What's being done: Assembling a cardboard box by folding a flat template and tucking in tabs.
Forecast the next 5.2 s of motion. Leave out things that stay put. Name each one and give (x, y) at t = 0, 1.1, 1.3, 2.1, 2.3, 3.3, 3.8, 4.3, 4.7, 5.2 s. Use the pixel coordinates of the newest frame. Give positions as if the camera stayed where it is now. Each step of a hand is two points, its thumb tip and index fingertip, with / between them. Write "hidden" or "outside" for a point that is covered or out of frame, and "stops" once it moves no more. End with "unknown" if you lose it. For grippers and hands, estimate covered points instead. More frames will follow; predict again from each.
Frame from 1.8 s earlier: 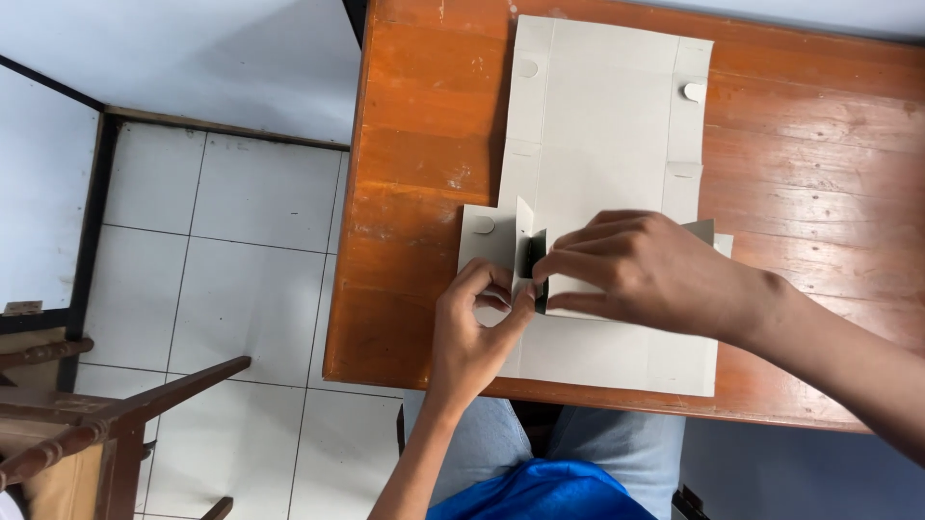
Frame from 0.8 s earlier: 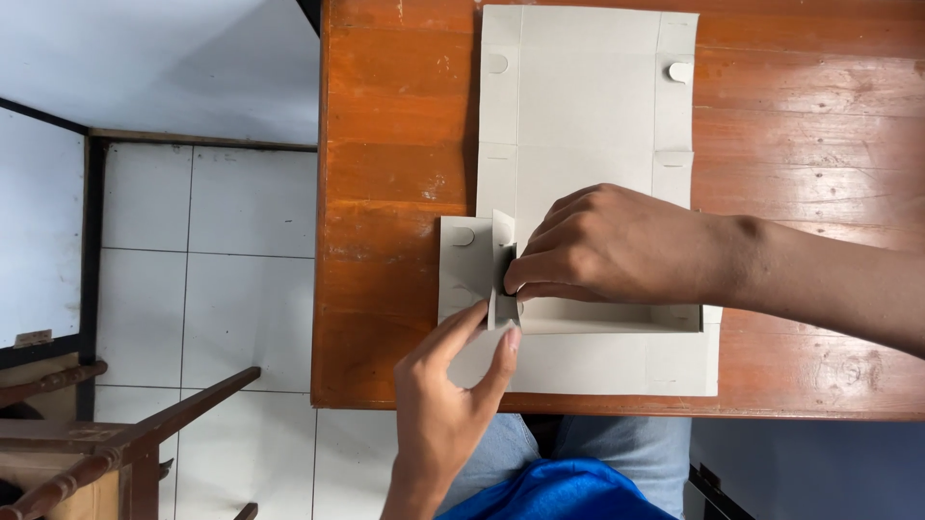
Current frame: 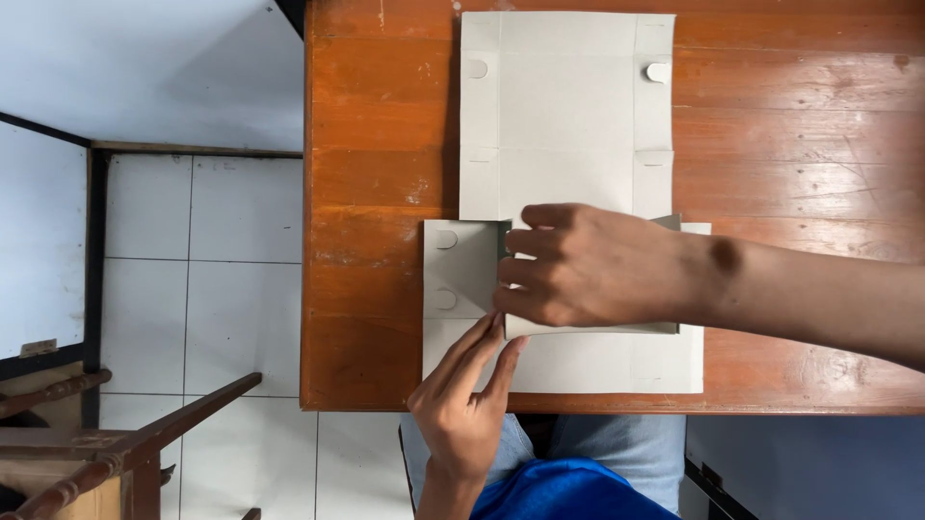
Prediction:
left hand: (523, 337)/(504, 324) (490, 132)/(489, 113) (473, 161)/(465, 127) (504, 174)/(512, 142) (499, 178)/(493, 135) (502, 177)/(495, 154) (498, 174)/(497, 151) (509, 201)/(512, 180) (512, 203)/(502, 180) (507, 209)/(508, 178)
right hand: (523, 277)/(543, 291) (697, 190)/(697, 175) (674, 205)/(681, 177) (675, 198)/(617, 168) (648, 193)/(629, 150) (636, 188)/(633, 135) (674, 179)/(658, 127) (684, 200)/(629, 185) (689, 230)/(675, 234) (691, 232)/(674, 237)

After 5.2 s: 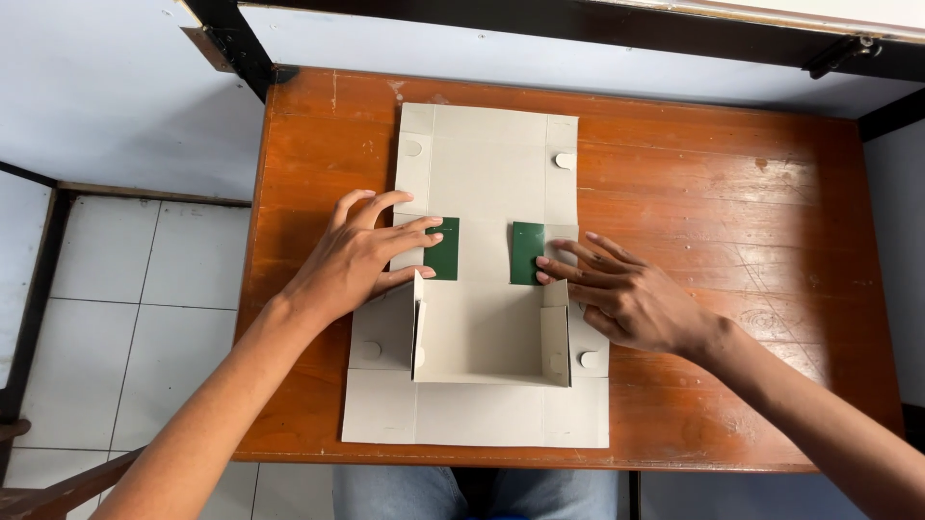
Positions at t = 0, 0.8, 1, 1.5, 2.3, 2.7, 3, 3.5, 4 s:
left hand: (430, 270)/(433, 243) (400, 203)/(405, 169) (399, 210)/(394, 179) (408, 211)/(404, 178) (427, 185)/(413, 147) (423, 184)/(435, 159) (418, 188)/(436, 158) (421, 192)/(439, 160) (441, 197)/(443, 174)
right hand: (585, 298)/(574, 301) (600, 232)/(589, 188) (592, 237)/(582, 193) (580, 236)/(578, 197) (566, 196)/(581, 171) (561, 203)/(574, 181) (567, 185)/(583, 159) (553, 177)/(555, 143) (528, 198)/(525, 153)

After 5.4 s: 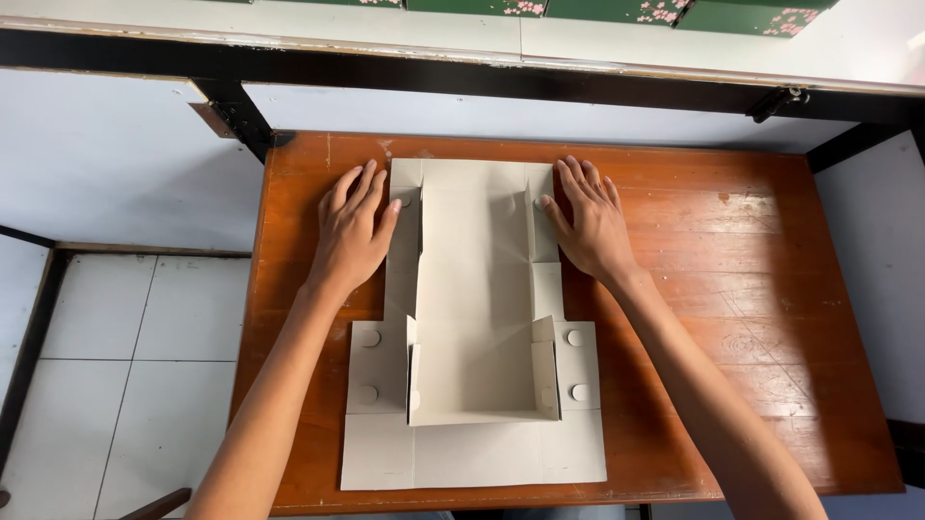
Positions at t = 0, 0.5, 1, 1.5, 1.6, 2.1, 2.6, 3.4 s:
left hand: (398, 201)/(385, 171) (405, 190)/(394, 159) (412, 165)/(424, 151) (426, 178)/(430, 148) (432, 184)/(425, 146) (414, 190)/(420, 152) (398, 201)/(405, 158) (397, 195)/(385, 147)
right hand: (544, 195)/(557, 162) (544, 181)/(548, 158) (545, 169)/(555, 166) (547, 161)/(549, 162) (542, 158)/(542, 152) (543, 164)/(545, 151) (546, 161)/(543, 152) (549, 146)/(545, 144)

